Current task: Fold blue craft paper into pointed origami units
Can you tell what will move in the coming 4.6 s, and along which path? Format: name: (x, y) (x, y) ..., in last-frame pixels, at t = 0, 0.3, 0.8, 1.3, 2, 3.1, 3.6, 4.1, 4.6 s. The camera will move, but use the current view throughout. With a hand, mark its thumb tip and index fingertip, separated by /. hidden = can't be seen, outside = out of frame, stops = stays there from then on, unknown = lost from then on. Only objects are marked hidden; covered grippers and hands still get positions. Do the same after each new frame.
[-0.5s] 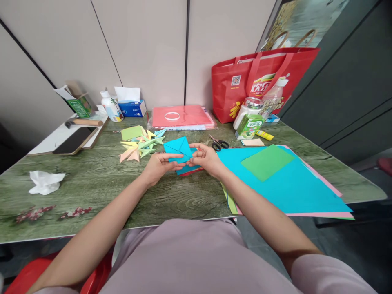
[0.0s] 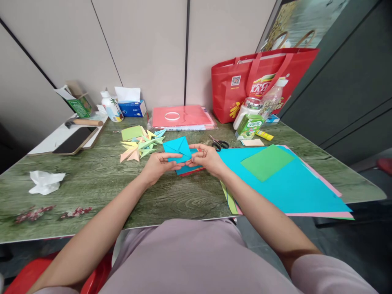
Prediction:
folded blue origami paper: (178, 149) (178, 148) (183, 157) (186, 164) (187, 176) (180, 153) (178, 154) (183, 155) (185, 153)
left hand: (181, 163)/(183, 157) (181, 163)/(182, 158) (178, 157)/(178, 144) (184, 164)/(182, 166) (185, 167)/(186, 174) (177, 155)/(181, 157) (182, 162)/(184, 156) (182, 162)/(184, 157) (177, 158)/(176, 153)
right hand: (190, 160)/(189, 148) (191, 155)/(190, 148) (188, 159)/(190, 153) (188, 158)/(188, 152) (183, 166)/(182, 156) (185, 165)/(179, 165) (185, 164)/(179, 158) (183, 164)/(181, 161) (185, 162)/(183, 156)

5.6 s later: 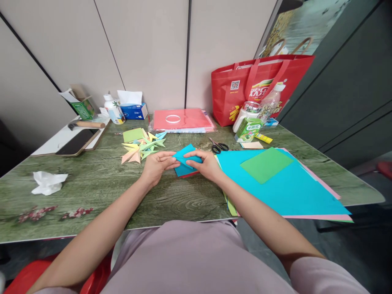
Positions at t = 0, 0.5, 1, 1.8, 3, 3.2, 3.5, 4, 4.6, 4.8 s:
left hand: (177, 160)/(176, 155) (180, 163)/(179, 157) (180, 163)/(177, 160) (181, 164)/(180, 160) (183, 162)/(183, 161) (181, 161)/(182, 160) (180, 161)/(180, 160) (178, 158)/(176, 158) (182, 163)/(181, 163) (185, 167)/(182, 166)
right hand: (187, 162)/(184, 157) (185, 164)/(183, 160) (184, 165)/(182, 160) (186, 165)/(183, 161) (188, 165)/(191, 143) (187, 164)/(190, 144) (189, 164)/(190, 145) (187, 161)/(191, 145) (186, 164)/(189, 161) (185, 169)/(183, 165)

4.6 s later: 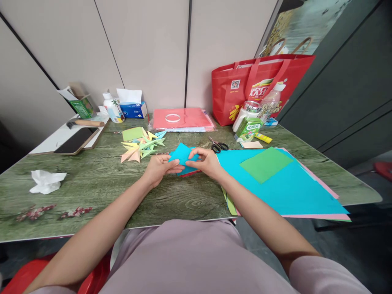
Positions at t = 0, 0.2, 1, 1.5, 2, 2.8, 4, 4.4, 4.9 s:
folded blue origami paper: (182, 154) (182, 157) (185, 154) (187, 152) (184, 167) (178, 162) (183, 168) (182, 168) (181, 171)
left hand: (182, 162)/(181, 162) (185, 166)/(182, 166) (181, 164)/(177, 158) (182, 163)/(182, 157) (183, 161)/(179, 167) (181, 159)/(181, 164) (185, 166)/(187, 171) (189, 169)/(188, 172) (186, 173)/(183, 178)
right hand: (186, 163)/(189, 160) (185, 168)/(183, 164) (188, 165)/(185, 159) (188, 163)/(186, 155) (187, 160)/(186, 147) (184, 159)/(180, 157) (183, 161)/(184, 162) (181, 162)/(184, 163) (188, 161)/(183, 160)

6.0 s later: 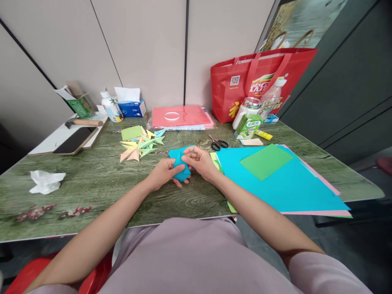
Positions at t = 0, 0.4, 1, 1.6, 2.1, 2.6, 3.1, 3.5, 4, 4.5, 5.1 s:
folded blue origami paper: (181, 168) (180, 162) (181, 166) (181, 166) (176, 159) (174, 158) (178, 160) (179, 160) (179, 161) (182, 168) (184, 171)
left hand: (189, 167)/(188, 171) (183, 159)/(186, 164) (185, 164)/(187, 165) (186, 163)/(187, 166) (181, 158)/(183, 158) (180, 157)/(182, 157) (183, 159)/(185, 163) (184, 160)/(185, 164) (184, 162)/(185, 165) (189, 170)/(187, 173) (191, 173)/(190, 177)
right hand: (182, 158)/(184, 155) (185, 160)/(184, 154) (183, 163)/(185, 159) (182, 161)/(185, 163) (183, 164)/(184, 156) (183, 159)/(182, 158) (183, 158)/(184, 160) (182, 159)/(184, 161) (182, 160)/(184, 161) (183, 159)/(185, 159) (186, 155)/(184, 157)

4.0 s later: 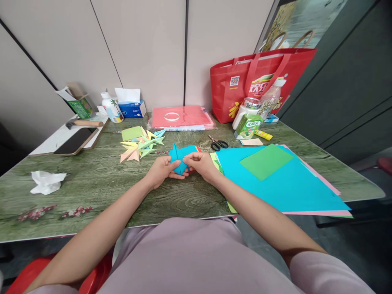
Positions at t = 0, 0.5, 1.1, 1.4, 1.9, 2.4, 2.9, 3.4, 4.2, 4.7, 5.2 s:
folded blue origami paper: (179, 162) (182, 168) (184, 172) (186, 173) (185, 173) (186, 173) (183, 169) (184, 168) (182, 168) (180, 165) (180, 164)
left hand: (184, 162)/(185, 165) (189, 170)/(187, 173) (191, 173)/(190, 177) (192, 175)/(190, 179) (192, 176)/(190, 181) (192, 175)/(190, 179) (189, 170)/(188, 172) (187, 165)/(189, 173) (188, 169)/(187, 173) (185, 165)/(185, 168) (184, 162)/(183, 162)
right hand: (181, 160)/(184, 161) (183, 159)/(185, 159) (186, 156)/(184, 157) (186, 156)/(188, 158) (186, 153)/(187, 159) (183, 156)/(186, 162) (183, 156)/(188, 164) (183, 156)/(189, 163) (181, 160)/(186, 162) stops

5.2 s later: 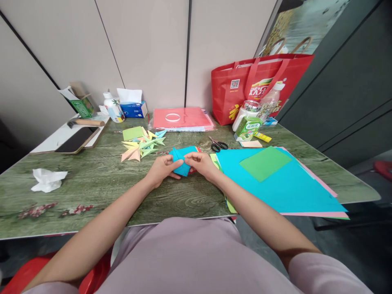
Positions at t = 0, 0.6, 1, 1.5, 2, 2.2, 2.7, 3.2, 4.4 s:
folded blue origami paper: (181, 164) (185, 170) (181, 165) (182, 163) (184, 159) (185, 158) (186, 156) (181, 167) (181, 166)
left hand: (185, 162)/(184, 162) (182, 159)/(178, 166) (179, 155)/(174, 162) (179, 159)/(175, 158) (177, 159)/(178, 157) (174, 158)/(179, 154) (184, 161)/(183, 152) (182, 161)/(179, 156) (180, 160)/(180, 158)
right hand: (183, 160)/(184, 160) (185, 162)/(185, 166) (188, 161)/(183, 162) (182, 165)/(182, 160) (185, 161)/(189, 162) (186, 160)/(188, 159) (189, 153)/(195, 151) (184, 160)/(184, 157) (184, 159)/(182, 158)

